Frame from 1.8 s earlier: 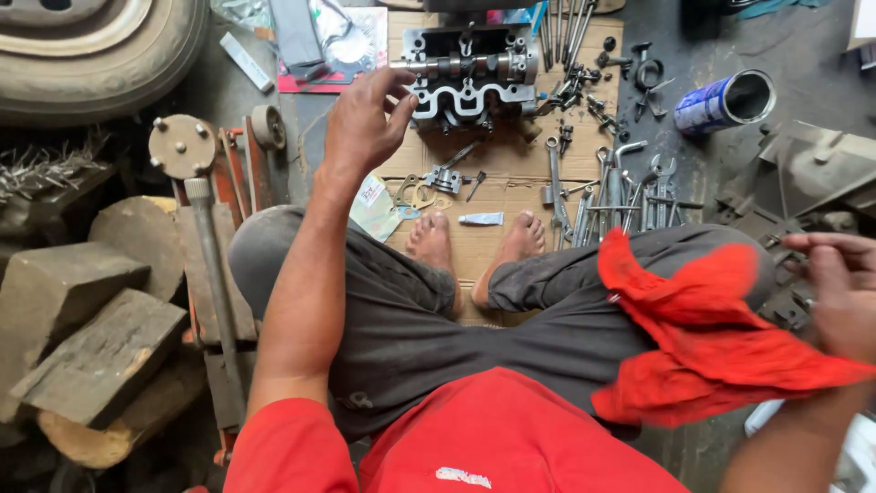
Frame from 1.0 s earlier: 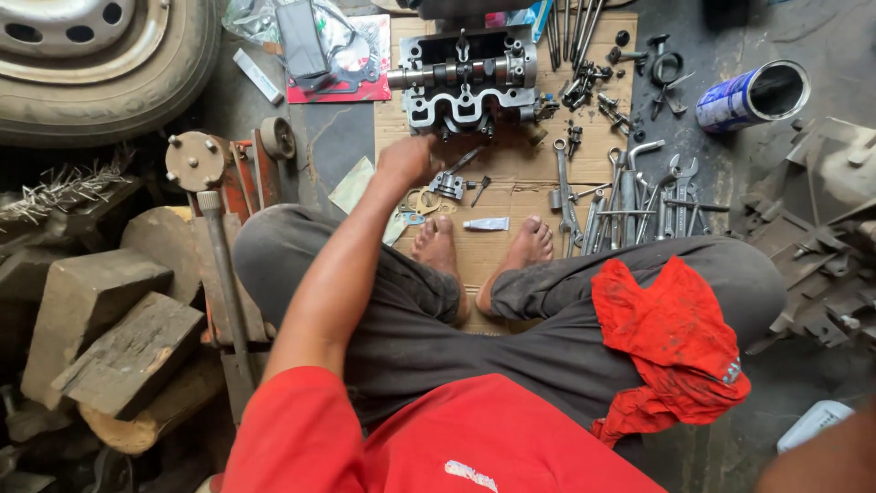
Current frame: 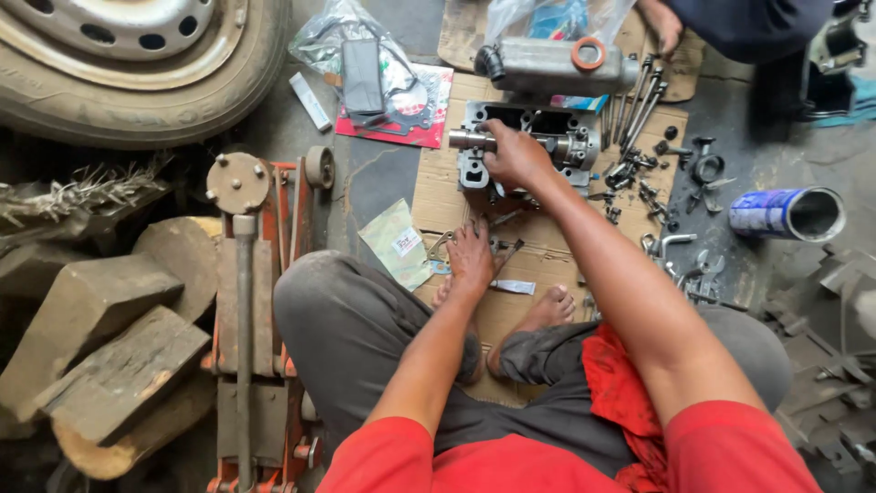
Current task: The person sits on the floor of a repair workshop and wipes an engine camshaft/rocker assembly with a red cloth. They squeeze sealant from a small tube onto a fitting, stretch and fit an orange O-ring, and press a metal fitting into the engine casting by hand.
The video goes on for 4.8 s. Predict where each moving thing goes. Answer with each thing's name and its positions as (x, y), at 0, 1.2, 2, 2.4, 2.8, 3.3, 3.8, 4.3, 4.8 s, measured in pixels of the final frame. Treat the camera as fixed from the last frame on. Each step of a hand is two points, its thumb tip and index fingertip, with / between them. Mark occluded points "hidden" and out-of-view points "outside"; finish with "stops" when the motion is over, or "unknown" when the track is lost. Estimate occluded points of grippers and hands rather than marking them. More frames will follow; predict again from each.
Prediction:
orange seal ring: (589, 55) (589, 55) (558, 95) (527, 186) (458, 215) (274, 278) (237, 295) (400, 232) hidden
small sealant tube: (512, 286) (512, 286) (512, 286) (512, 286) (512, 286) (512, 286) (495, 273) (509, 268) (543, 258)
small white tube cap: (532, 288) (532, 288) (532, 288) (532, 288) (532, 288) (532, 288) (523, 268) (512, 247) (553, 248)
left hand: (502, 261)/(479, 216) (493, 252)/(476, 210) (501, 194)/(499, 188) (532, 208)/(524, 194) (459, 217)/(463, 215) (336, 334)/(267, 257) (263, 304)/(245, 291) (425, 208)/(397, 220) (539, 266)/(524, 264)
right hand: (489, 154)/(482, 126) (573, 87)/(585, 57) (571, 86)/(568, 86) (535, 178)/(528, 178) (572, 323)/(579, 293) (570, 296)/(570, 291) (496, 272)/(503, 263) (513, 264)/(516, 258) (550, 266)/(547, 253)

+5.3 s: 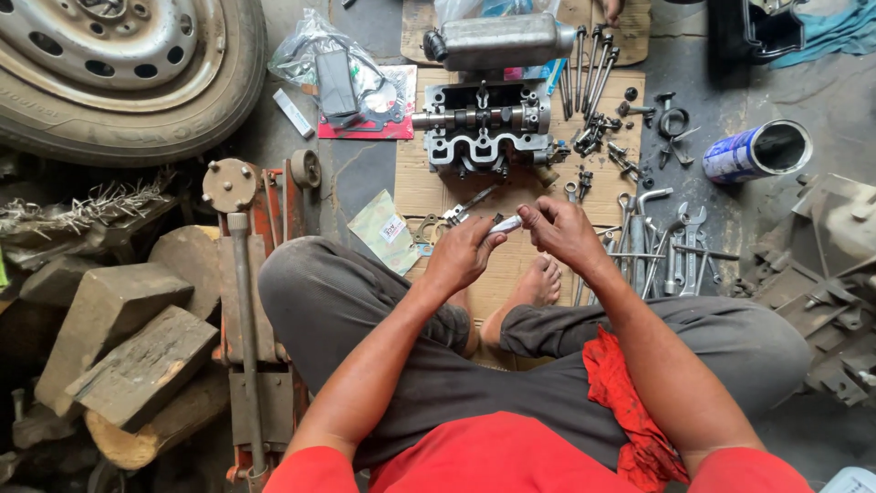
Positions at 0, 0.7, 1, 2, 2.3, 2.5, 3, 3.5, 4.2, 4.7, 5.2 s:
small sealant tube: (505, 225) (502, 226) (500, 230) (478, 208) (479, 208) stops
small white tube cap: (520, 219) (518, 220) (517, 223) (517, 230) (518, 230) (515, 232) stops
left hand: (504, 237)/(495, 226) (500, 234)/(494, 228) (501, 237)/(494, 228) (476, 214)/(467, 217) (478, 215)/(470, 214) stops
right hand: (522, 212)/(529, 227) (523, 216)/(518, 211) (521, 222)/(517, 217) (525, 225)/(505, 205) (526, 226)/(505, 199) (524, 226)/(502, 197) (519, 229)/(497, 201) stops

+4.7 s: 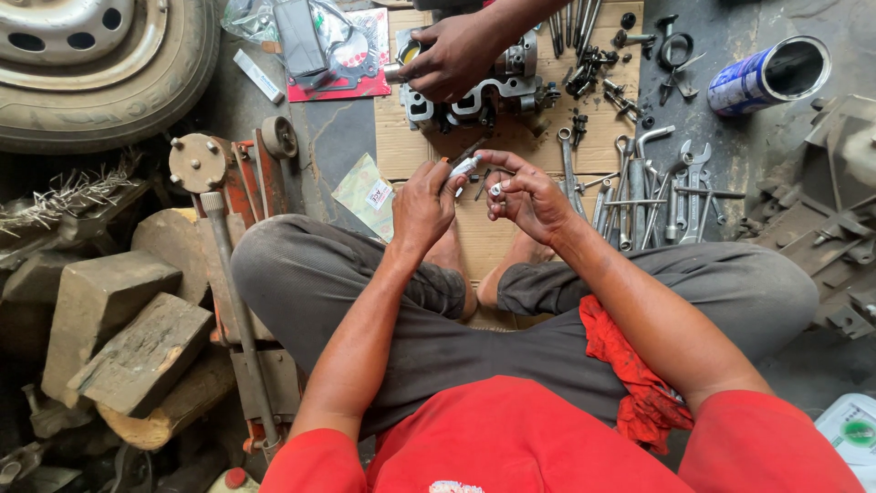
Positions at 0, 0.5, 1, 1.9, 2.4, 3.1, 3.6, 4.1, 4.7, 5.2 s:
orange seal ring: hidden hidden hidden hidden hidden hidden (462, 176) (459, 177) (455, 177) (506, 163)
small sealant tube: (464, 167) (464, 168) (462, 168) (480, 177) (483, 181) (486, 180) (495, 187) (508, 197) (514, 201) (514, 201)
small white tube cap: (495, 189) (495, 190) (500, 193) (498, 168) (499, 176) (503, 176) (509, 183) hidden hidden hidden
left hand: (463, 175)/(450, 172) (463, 175)/(451, 170) (463, 176)/(446, 183) (479, 188)/(463, 186) (480, 191)/(465, 185) (478, 193)/(463, 182) (481, 198)/(466, 184) (436, 180)/(436, 170) (453, 176)/(445, 175) (481, 209)/(475, 190)
right hand: (504, 182)/(481, 156) (504, 183)/(481, 157) (503, 195)/(477, 157) (501, 171)/(495, 131) (501, 175)/(488, 136) (492, 177)/(483, 133) (493, 175)/(480, 139) (518, 188)/(508, 156) (485, 177)/(493, 140) (493, 170)/(520, 119)

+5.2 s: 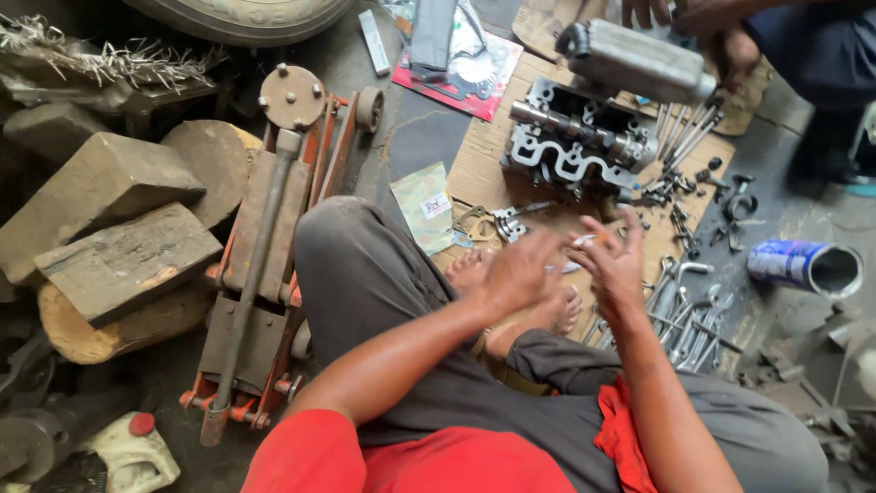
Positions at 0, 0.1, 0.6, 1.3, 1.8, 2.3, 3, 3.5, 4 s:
red cloth: (623, 431) (623, 431) (626, 380) (490, 333) (499, 301) stops
orange seal ring: (597, 240) (619, 227) (731, 211) (677, 227) (703, 165) (710, 170) (737, 185) stops
engine cylinder head with camshaft: (582, 134) (582, 134) (582, 134) (582, 134) (582, 134) (583, 141) (627, 130) (629, 128) (641, 117)
left hand: (569, 272)/(571, 253) (593, 322)/(588, 307) (596, 343)/(594, 338) (532, 284)/(521, 267) (568, 25)/(546, 22) (567, 20)/(561, 40) (674, 17)/(657, 30) (679, 32)/(661, 43) (682, 17)/(649, 24)
right hand: (586, 241)/(625, 207) (615, 229)/(661, 195) (724, 219)/(792, 181) (664, 232)/(736, 180) (690, 161)/(771, 153) (696, 162)/(772, 157) (727, 182)/(794, 179) stops

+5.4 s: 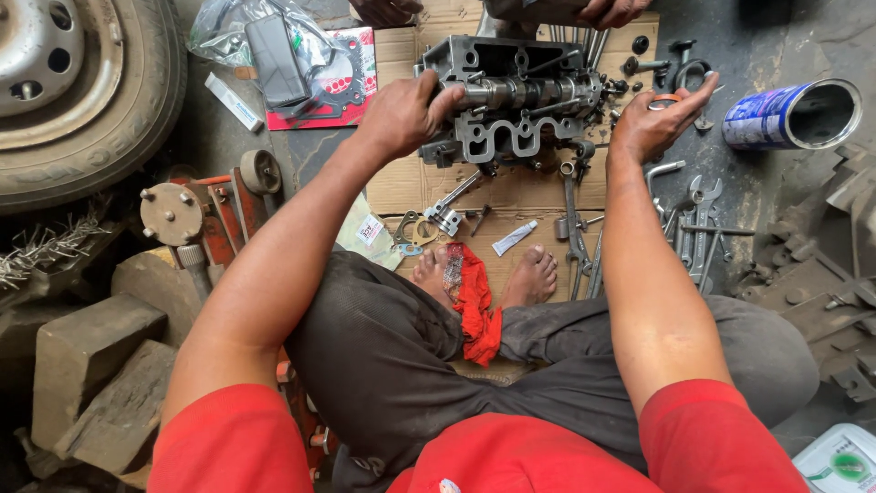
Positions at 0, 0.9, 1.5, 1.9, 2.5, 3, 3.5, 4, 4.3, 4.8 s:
orange seal ring: (664, 101) (619, 91) (671, 147) (763, 236) (774, 240) (757, 232) (736, 220) (721, 217) (724, 217) (698, 236)
engine cylinder head with camshaft: (509, 99) (453, 101) stops
small aluminium bearing cap: (443, 218) (443, 218) (440, 225) (418, 202) (412, 192) (412, 95) (425, 18) (430, 3) outside hidden
left hand: (460, 93)/(427, 95) (401, 173)/(377, 171) (448, 234)/(425, 204) (438, 213)/(415, 192) (437, 200)/(416, 184) (437, 108)/(413, 91) (454, 33)/outside (453, 29)/outside (439, 44)/outside (491, 314)/(489, 280)
right hand: (659, 97)/(724, 72) (614, 85)/(685, 58) (644, 145)/(761, 136) (727, 244)/(866, 257) (741, 247)/outside (721, 231)/(866, 236) (699, 220)/(839, 212) (685, 220)/(823, 206) (688, 220)/(825, 206) (664, 238)/(793, 225)

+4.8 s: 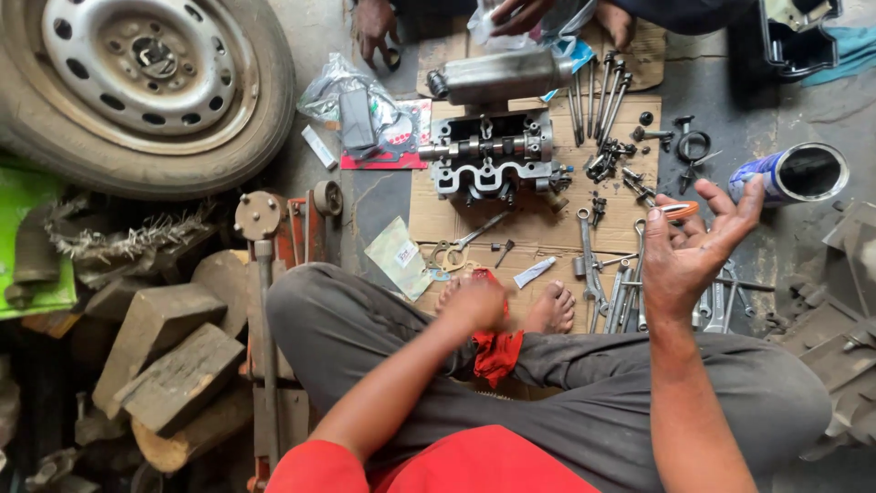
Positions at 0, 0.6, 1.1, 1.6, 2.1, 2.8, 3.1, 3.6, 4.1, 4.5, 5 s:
orange seal ring: (677, 211) (567, 268) (529, 290) (517, 295) (518, 295) (520, 302) (520, 302) (517, 299) (516, 298) (512, 292) (510, 288)
left hand: (511, 324)/(512, 296) (523, 317)/(522, 297) (523, 316)/(526, 295) (505, 330)/(521, 303) (501, 332)/(519, 308) (494, 335)/(521, 308) (494, 334)/(521, 307) stops
right hand: (653, 219)/(750, 191) (553, 279)/(629, 218) (522, 297)/(570, 222) (595, 274)/(530, 263) (584, 299)/(533, 275) (563, 329)/(532, 294) (583, 309)/(533, 287) (583, 320)/(535, 287) (578, 326)/(536, 290) (554, 332)/(527, 287) (569, 335)/(528, 285)

